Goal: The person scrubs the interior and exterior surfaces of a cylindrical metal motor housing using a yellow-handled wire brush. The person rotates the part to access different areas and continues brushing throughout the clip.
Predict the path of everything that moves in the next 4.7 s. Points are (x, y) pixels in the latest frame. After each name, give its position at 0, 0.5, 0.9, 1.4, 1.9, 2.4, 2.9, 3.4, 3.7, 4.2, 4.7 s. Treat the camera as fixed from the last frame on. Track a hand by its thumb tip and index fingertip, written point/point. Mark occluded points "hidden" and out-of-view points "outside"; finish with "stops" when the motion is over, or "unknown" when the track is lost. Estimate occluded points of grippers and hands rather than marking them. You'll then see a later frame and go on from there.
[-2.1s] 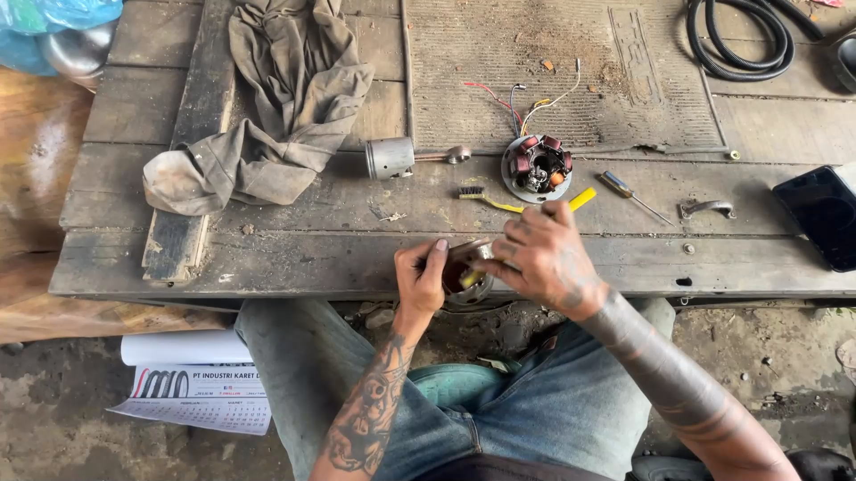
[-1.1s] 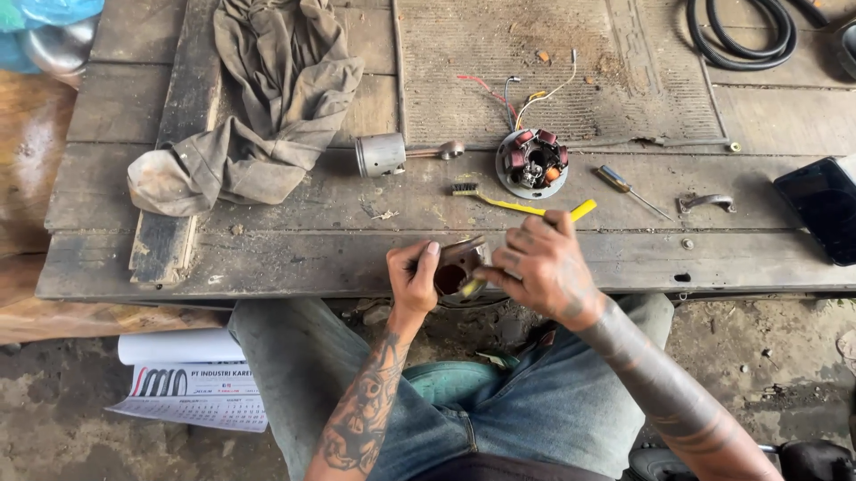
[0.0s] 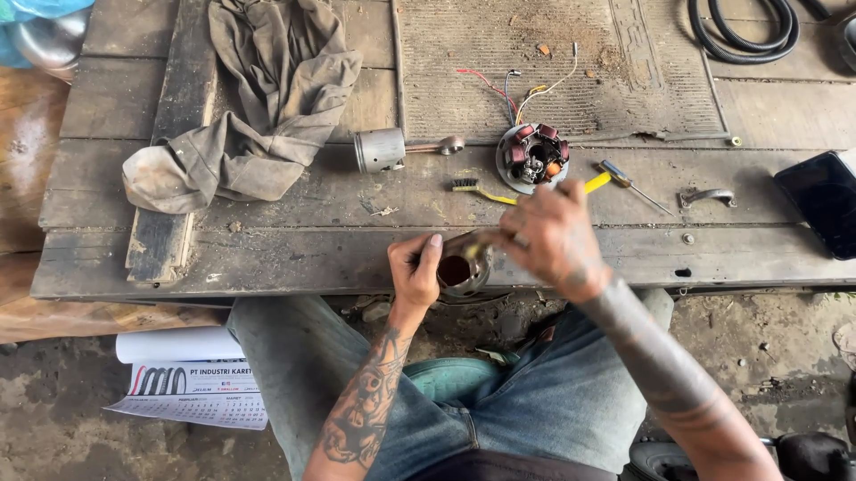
yellow-handled wire brush: (536, 215) (543, 213) (540, 225) (523, 234) (529, 232) (527, 232) (519, 239) (531, 234) (549, 210) (545, 202) (530, 204)
right hand: (479, 235)/(512, 234) (486, 238)/(522, 233) (479, 255)/(511, 249) (462, 261)/(493, 254) (470, 261)/(502, 254) (474, 263)/(502, 251) (463, 275)/(493, 263) (479, 272)/(506, 260) (494, 239)/(526, 229) (485, 235)/(518, 224) (481, 239)/(504, 229)

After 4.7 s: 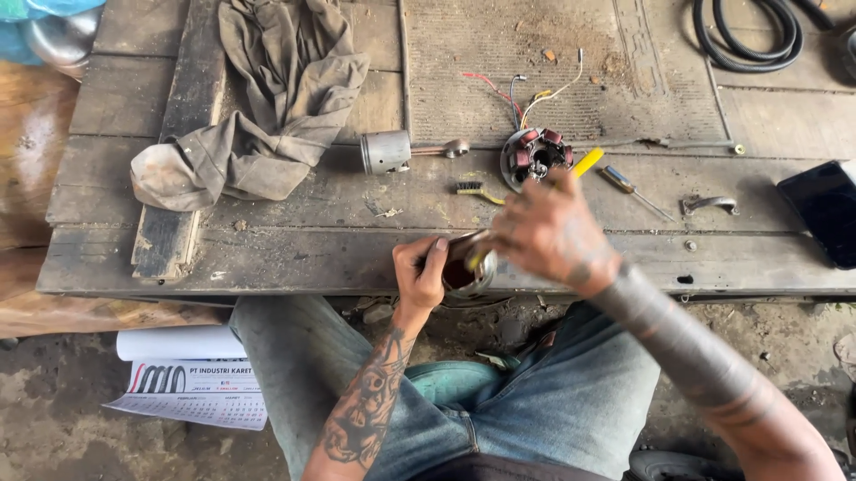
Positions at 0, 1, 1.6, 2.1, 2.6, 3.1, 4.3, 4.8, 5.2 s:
yellow-handled wire brush: (532, 210) (523, 244) (536, 209) (538, 212) (549, 214) (536, 214) (533, 220) (530, 231) (637, 238)
left hand: (438, 235)/(445, 272) (435, 232)/(436, 274) (437, 232)/(427, 269) (436, 234)/(428, 271) (435, 234)/(426, 270) (431, 232)/(427, 271) (434, 231)/(433, 270) (433, 235)/(426, 272) (435, 240)/(421, 270)
right hand: (484, 243)/(506, 234) (475, 270)/(504, 264) (489, 226)/(516, 225) (488, 230)/(512, 225) (498, 229)/(528, 231) (482, 239)/(512, 235) (483, 248)/(508, 243) (479, 260)/(503, 255) (653, 226)/(626, 243)

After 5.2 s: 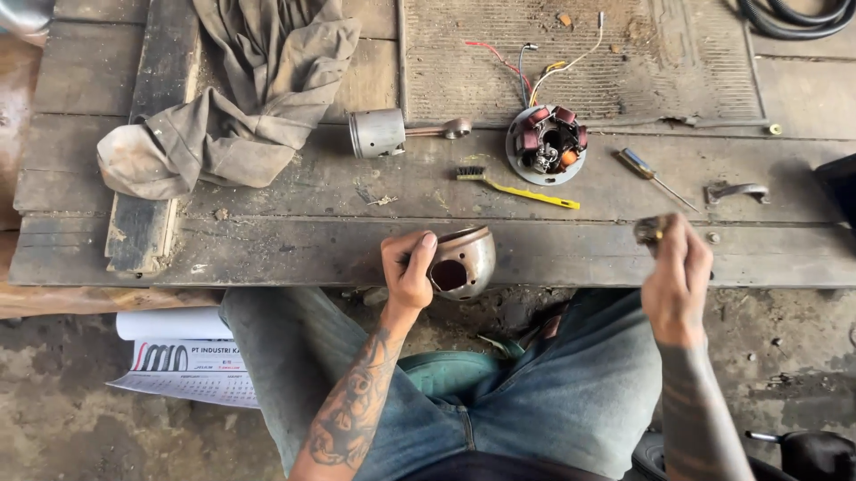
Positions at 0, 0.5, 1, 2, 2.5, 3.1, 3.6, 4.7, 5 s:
yellow-handled wire brush: (655, 235) (679, 251) (690, 267) (545, 278) (554, 267) (543, 265) (545, 244) (539, 242) (546, 248)
left hand: (429, 236)/(414, 267) (434, 239)/(415, 270) (435, 235)/(419, 268) (450, 241)/(440, 276) (448, 236)/(437, 273) (453, 237)/(438, 276) (447, 233)/(435, 274) (433, 234)/(434, 277) (434, 238)/(435, 280)
right hand: (675, 222)/(642, 240) (677, 258)/(666, 241) (686, 270)/(722, 242) (530, 282)/(546, 277) (537, 272)/(554, 266) (512, 276)/(540, 266) (517, 253)/(539, 243) (526, 237)/(545, 242) (534, 245)/(550, 249)

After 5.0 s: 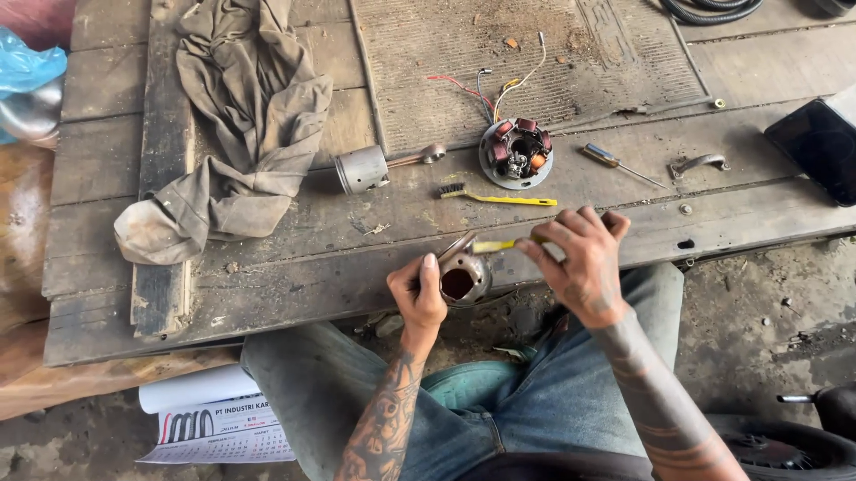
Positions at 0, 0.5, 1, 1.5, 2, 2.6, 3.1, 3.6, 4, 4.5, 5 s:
yellow-handled wire brush: (527, 243) (525, 248) (508, 251) (507, 252) (510, 252) (519, 244) (513, 255) (514, 252) (524, 230) (516, 250) (515, 258)
right hand: (515, 242)/(531, 244) (510, 247)/(527, 245) (487, 254)/(508, 249) (486, 253)/(507, 250) (492, 254)/(511, 249) (505, 247)/(523, 242) (496, 259)/(513, 252) (496, 255)/(515, 250) (508, 230)/(524, 228) (498, 253)/(515, 248) (496, 261)/(513, 254)

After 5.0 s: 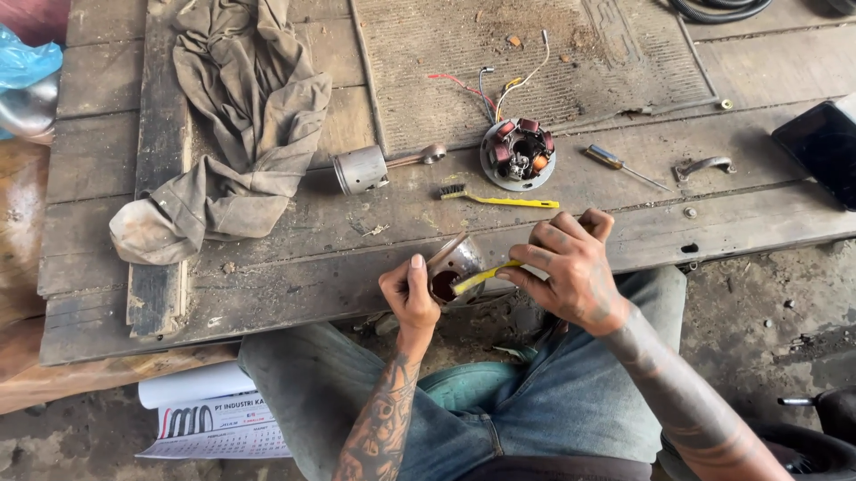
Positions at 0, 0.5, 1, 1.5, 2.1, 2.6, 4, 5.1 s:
yellow-handled wire brush: (515, 265) (517, 261) (519, 260) (526, 241) (510, 260) (515, 249) stops
right hand: (496, 268)/(513, 261) (499, 270)/(515, 260) (500, 264)/(517, 256) (509, 247)/(524, 240) (489, 272)/(504, 261) (498, 257)/(508, 247) (495, 262)/(507, 251) (490, 262)/(503, 252)

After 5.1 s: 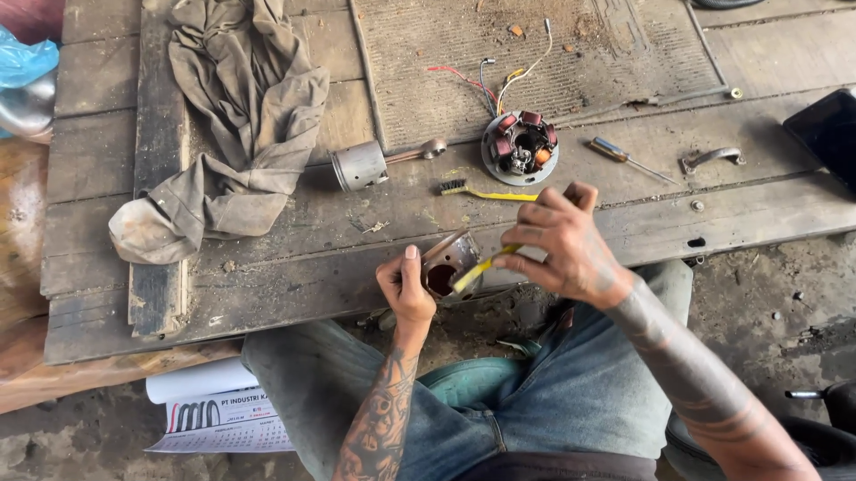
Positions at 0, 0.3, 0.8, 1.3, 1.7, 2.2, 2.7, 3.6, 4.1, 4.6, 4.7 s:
round metal motor housing: (449, 267) (452, 268) (450, 270) (445, 267) (450, 267) (448, 270) (449, 267) (454, 258) (461, 252) stops
yellow-handled wire brush: (511, 249) (523, 229) (525, 233) (519, 240) (525, 224) (559, 193) (676, 220) (634, 233) (579, 242) (530, 292) (521, 289)
left hand: (408, 249)/(422, 286) (412, 249)/(419, 287) (412, 250)/(420, 289) (407, 250)/(418, 285) (411, 247)/(419, 285) (407, 254)/(416, 289) (406, 258)/(403, 284) (417, 244)/(417, 282) (436, 259)/(438, 288) (448, 269)/(455, 261) (447, 270)/(458, 252)
right hand: (490, 261)/(503, 249) (503, 239)/(516, 229) (506, 243)/(520, 234) (496, 251)/(511, 243) (503, 233)/(522, 224) (544, 196)/(557, 194) (693, 217)/(663, 223) (632, 231)/(618, 234) (589, 250)/(572, 246) (535, 321)/(527, 274) (521, 317)/(516, 269)

